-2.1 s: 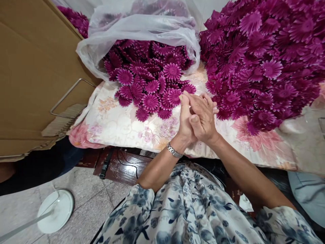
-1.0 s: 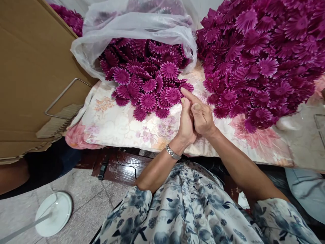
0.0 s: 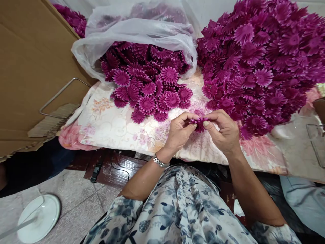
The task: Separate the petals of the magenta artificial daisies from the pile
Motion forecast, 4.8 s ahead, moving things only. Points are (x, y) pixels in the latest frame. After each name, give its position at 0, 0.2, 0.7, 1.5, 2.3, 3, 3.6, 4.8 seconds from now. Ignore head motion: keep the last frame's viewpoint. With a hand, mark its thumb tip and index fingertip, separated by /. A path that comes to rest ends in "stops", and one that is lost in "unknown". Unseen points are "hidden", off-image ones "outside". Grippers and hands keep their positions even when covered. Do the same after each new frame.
stack of magenta daisy petals: (200, 123) (200, 123) (203, 127) (196, 123) (196, 122) (197, 121) (195, 119) hidden
left hand: (199, 125)/(199, 119) (196, 124)/(199, 120) (198, 130)/(203, 122) (197, 122)/(193, 115) (197, 117)/(193, 112) (195, 125)/(195, 109) (198, 126)/(196, 108) (182, 110)/(199, 108)
right hand: (205, 123)/(203, 120) (203, 128)/(200, 115) (202, 132)/(201, 119) (200, 134)/(196, 127) (282, 132)/(280, 132) (299, 131)/(295, 128) (198, 142)/(193, 127) (182, 132)/(182, 103)

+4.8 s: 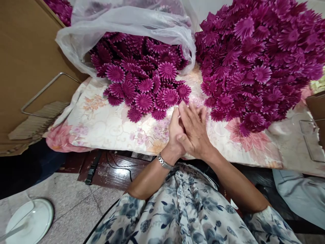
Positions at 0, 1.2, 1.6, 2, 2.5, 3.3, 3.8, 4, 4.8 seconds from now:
stack of magenta daisy petals: hidden hidden (191, 119) (187, 121) (196, 122) (195, 125) (196, 129) (196, 127) (189, 131)
left hand: (182, 107)/(199, 106) (168, 105)/(180, 92) (185, 110)/(191, 111) (183, 106)/(192, 104) (196, 121)/(194, 120) (194, 122)/(197, 119) (191, 122)/(192, 122) (187, 123)/(187, 121) (201, 128)/(199, 125)
right hand: (182, 130)/(182, 100) (173, 120)/(169, 90) (198, 89)/(184, 91) (189, 126)/(189, 118) (196, 127)/(194, 118) (198, 128)/(197, 128) (208, 124)/(207, 128) (212, 123)/(210, 125) (214, 120)/(211, 119)

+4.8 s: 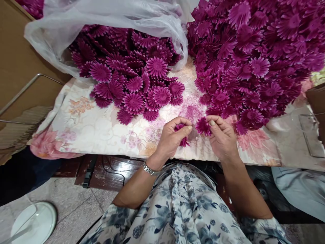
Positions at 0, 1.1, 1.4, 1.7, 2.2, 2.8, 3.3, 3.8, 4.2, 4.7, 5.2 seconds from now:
stack of magenta daisy petals: (182, 134) (191, 138) (190, 137) (192, 139) (190, 134) (188, 138) (188, 137) (186, 138) (186, 138) (185, 140) (190, 130)
left hand: (194, 130)/(193, 126) (203, 135)/(200, 133) (199, 134)/(198, 136) (196, 139)/(198, 141) (196, 131)/(195, 133) (197, 132)/(195, 136) (197, 131)/(196, 132) (198, 132)/(194, 137) (195, 131)/(193, 133) (195, 129)/(195, 129) (193, 128)/(193, 115)
right hand: (209, 121)/(206, 120) (206, 124)/(211, 137) (203, 126)/(202, 123) (209, 125)/(205, 126) (205, 131)/(206, 117) (219, 120)/(221, 135) (197, 135)/(199, 128) (205, 127)/(202, 135) (222, 111)/(238, 85) (209, 122)/(208, 123) (197, 131)/(197, 126)

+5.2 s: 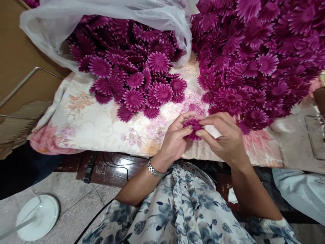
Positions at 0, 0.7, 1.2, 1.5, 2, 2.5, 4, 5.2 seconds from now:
left hand: (196, 127)/(196, 114) (197, 132)/(195, 126) (199, 127)/(194, 121) (202, 132)/(199, 120) (192, 131)/(197, 123) (197, 127)/(193, 132) (202, 132)/(205, 132) (190, 120)/(198, 120)
right hand: (200, 131)/(200, 125) (219, 122)/(217, 120) (196, 134)/(196, 127) (200, 128)/(199, 130) (228, 112)/(227, 126) (216, 126)/(203, 130) (205, 132)/(204, 119) (199, 129)/(201, 120)

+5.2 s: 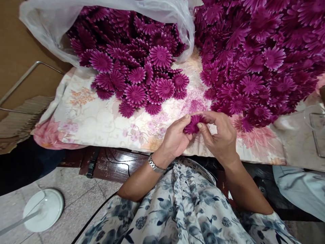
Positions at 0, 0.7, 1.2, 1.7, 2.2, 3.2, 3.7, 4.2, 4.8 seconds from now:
stack of magenta daisy petals: (194, 124) (198, 128) (197, 125) (200, 127) (198, 129) (197, 130) (197, 128) (194, 131) (196, 126)
left hand: (191, 115)/(199, 116) (202, 127)/(204, 118) (198, 122)/(203, 114) (201, 125)/(204, 116) (198, 122)/(204, 116) (199, 123)/(203, 120) (197, 123)/(203, 117) (197, 121)/(203, 116) (199, 121)/(202, 113)
right hand: (201, 125)/(203, 116) (203, 124)/(201, 125) (206, 123)/(206, 116) (210, 118)/(210, 118) (199, 127)/(200, 125) (197, 124)/(197, 127) (243, 95)/(243, 97) (195, 126)/(196, 128) (201, 120)/(198, 123)

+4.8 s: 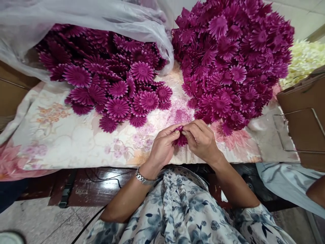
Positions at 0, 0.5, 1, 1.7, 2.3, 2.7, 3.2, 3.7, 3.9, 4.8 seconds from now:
stack of magenta daisy petals: (181, 137) (190, 119) (186, 117) (189, 123) (191, 124) (189, 129) (187, 132) (184, 132) stops
left hand: (183, 132)/(185, 124) (198, 124)/(200, 108) (189, 115)/(192, 103) (189, 120)/(189, 114) (189, 123)/(191, 121) (189, 127)/(188, 127) (187, 129)/(186, 129) (187, 129)/(185, 134) (187, 130)/(187, 133) (188, 133)/(184, 140)
right hand: (185, 131)/(182, 133) (196, 116)/(194, 119) (213, 105)/(217, 98) (192, 119)/(191, 117) (189, 126)/(191, 122) (191, 125)/(192, 126) (221, 108)/(219, 108) (186, 129)/(186, 131) (188, 127)/(188, 130) (190, 127)/(189, 128)

